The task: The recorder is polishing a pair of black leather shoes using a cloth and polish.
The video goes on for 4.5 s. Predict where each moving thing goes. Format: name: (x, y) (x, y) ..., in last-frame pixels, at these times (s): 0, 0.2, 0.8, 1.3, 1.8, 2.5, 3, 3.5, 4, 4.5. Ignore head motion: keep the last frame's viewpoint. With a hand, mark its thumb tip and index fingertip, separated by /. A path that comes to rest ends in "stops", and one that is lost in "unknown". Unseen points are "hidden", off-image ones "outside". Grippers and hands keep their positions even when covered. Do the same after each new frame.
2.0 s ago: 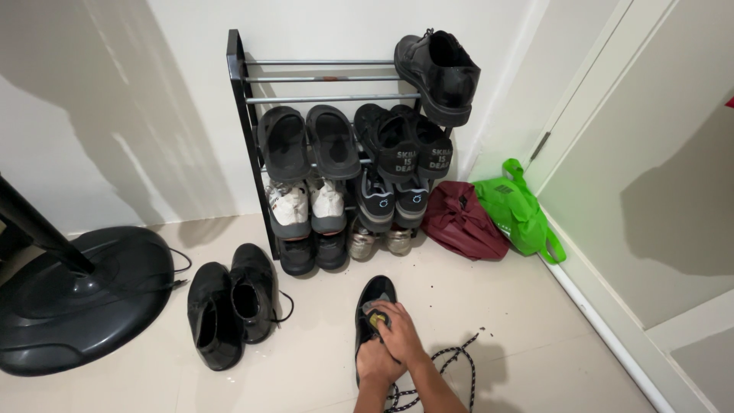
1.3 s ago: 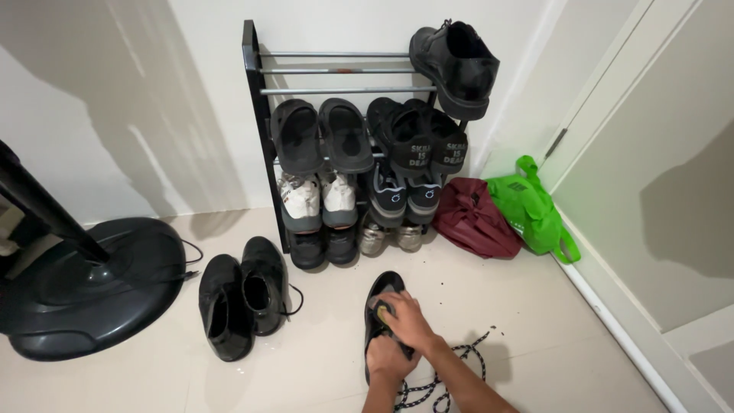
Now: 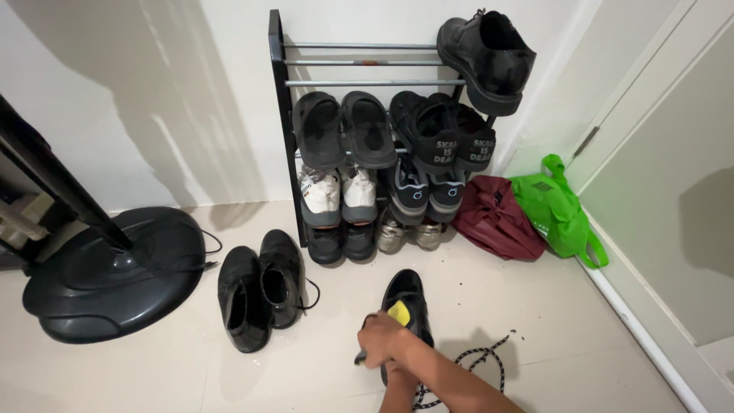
gray and yellow polishing cloth: (393, 317) (388, 320) (412, 307) (385, 323) (398, 303) (414, 286) (384, 324) (411, 297) (408, 273) (383, 326)
left hand: (433, 355)/(419, 331) (432, 355)/(419, 332) (431, 366)/(421, 333) (433, 391)/(422, 364) (430, 373)/(421, 348) (440, 352)/(416, 346) (435, 350)/(422, 330) (439, 351)/(422, 342) (440, 349)/(421, 349) (440, 352)/(422, 341)
right hand: (373, 360)/(374, 350) (376, 371)/(374, 365) (383, 314)/(383, 310) (373, 378)/(373, 368) (375, 326)/(374, 322) (415, 276)/(411, 258) (381, 371)/(372, 366) (386, 313)/(376, 308) (395, 287)/(388, 278) (378, 372)/(372, 363)

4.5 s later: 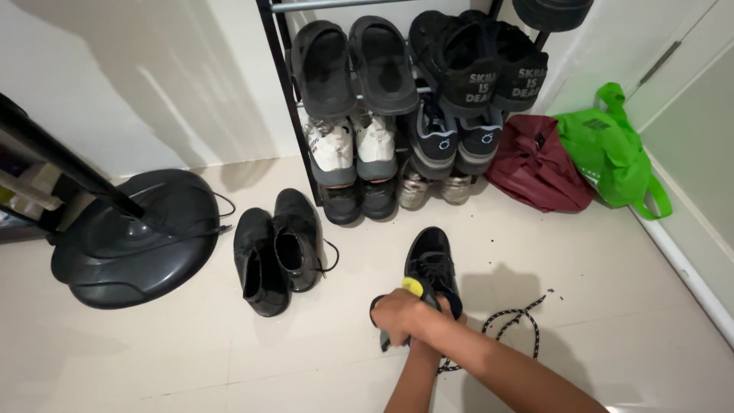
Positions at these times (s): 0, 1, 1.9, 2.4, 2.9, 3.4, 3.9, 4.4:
black leather shoe: (434, 275) (431, 281) (429, 274) (426, 274) (410, 253) (397, 237) (398, 248) (385, 237)
gray and yellow polishing cloth: (407, 293) (447, 241) (472, 276) (463, 289) (433, 245) (412, 254) (412, 213) (415, 256)
left hand: (468, 318)/(448, 305) (467, 316)/(443, 312) (449, 282)/(438, 298) (406, 234)/(427, 231) (389, 216)/(410, 219) (379, 227)/(400, 230) (372, 229)/(387, 228) (357, 222)/(371, 226)
right hand: (402, 339)/(396, 329) (441, 232)/(446, 225) (470, 251)/(468, 247) (440, 261)/(428, 234) (440, 296)/(419, 253) (427, 302)/(403, 266) (400, 227)/(414, 192) (408, 299)/(405, 255)

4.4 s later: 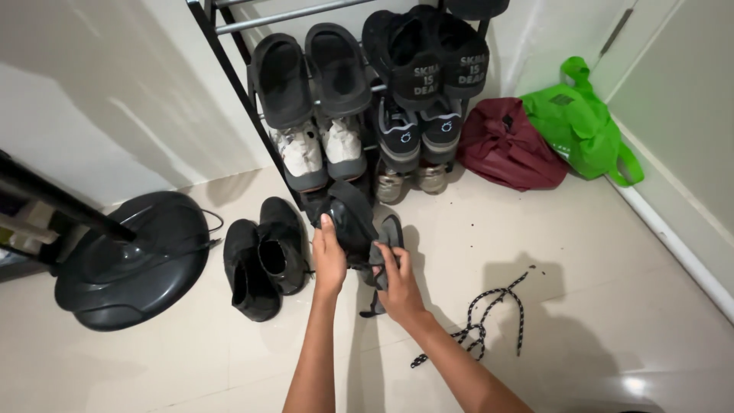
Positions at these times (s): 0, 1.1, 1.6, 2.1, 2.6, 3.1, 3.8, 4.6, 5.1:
black leather shoe: (353, 229) (354, 237) (361, 242) (351, 253) (362, 258) (366, 261) (375, 264) (361, 250) (347, 252)
gray and yellow polishing cloth: (387, 244) (390, 250) (357, 201) (334, 205) (356, 203) (363, 207) (377, 213) (407, 250) (365, 233)
left hand: (323, 218)/(340, 221) (333, 230)/(345, 233) (358, 227)/(367, 253) (332, 218)/(319, 247) (341, 176)/(335, 169) (341, 190)/(353, 196) (357, 190)/(363, 197) (331, 193)/(329, 203) (334, 190)/(333, 203)
right hand: (385, 286)/(375, 245) (390, 240)/(394, 220) (351, 203)/(351, 184) (329, 212)/(330, 188) (349, 205)/(353, 189) (356, 205)/(355, 193) (371, 209)/(370, 191) (412, 246)/(417, 235) (362, 241)/(366, 216)

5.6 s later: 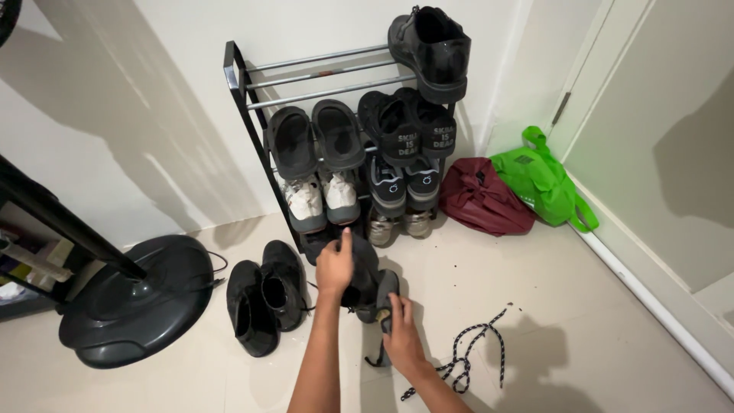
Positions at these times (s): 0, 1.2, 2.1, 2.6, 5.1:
black leather shoe: (360, 279) (349, 286) (374, 290) (377, 298) (378, 56)
gray and yellow polishing cloth: (387, 305) (404, 326) (407, 328) (407, 325) hidden
left hand: (345, 231)/(343, 246) (361, 255)/(314, 248) (341, 311)/(368, 309) (358, 328)/(368, 351) (417, 92)/(379, 56)
right hand: (386, 335)/(391, 292) (408, 342)/(418, 313) stops

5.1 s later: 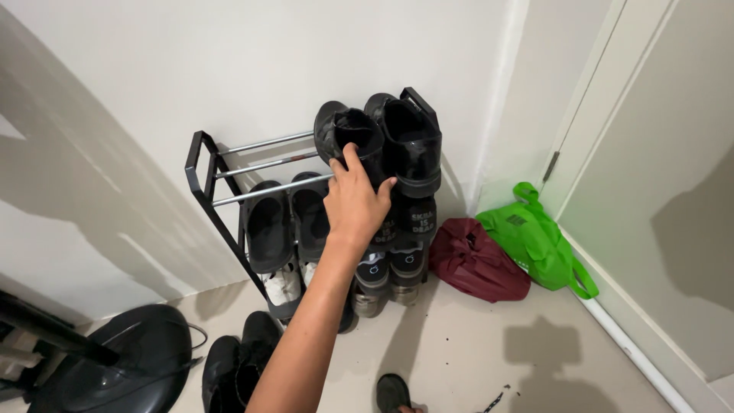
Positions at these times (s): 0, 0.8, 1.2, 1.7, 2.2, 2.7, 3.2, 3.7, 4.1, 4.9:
gray and yellow polishing cloth: hidden (396, 400) (399, 405) (398, 408) (397, 409) (395, 408) (395, 410) (396, 410) (394, 409) outside
pair of black lace-up shoes: (239, 365) (239, 365) (239, 365) (239, 365) (239, 365) (247, 370) (246, 373) (265, 401) outside (339, 407)
left hand: (393, 181)/(350, 146) (380, 270)/(356, 245) (267, 368)/(258, 369) (285, 402)/(266, 393) (280, 395)/(262, 394) (251, 389)/(214, 390) (245, 384)/(237, 390) (260, 404)/outside outside outside

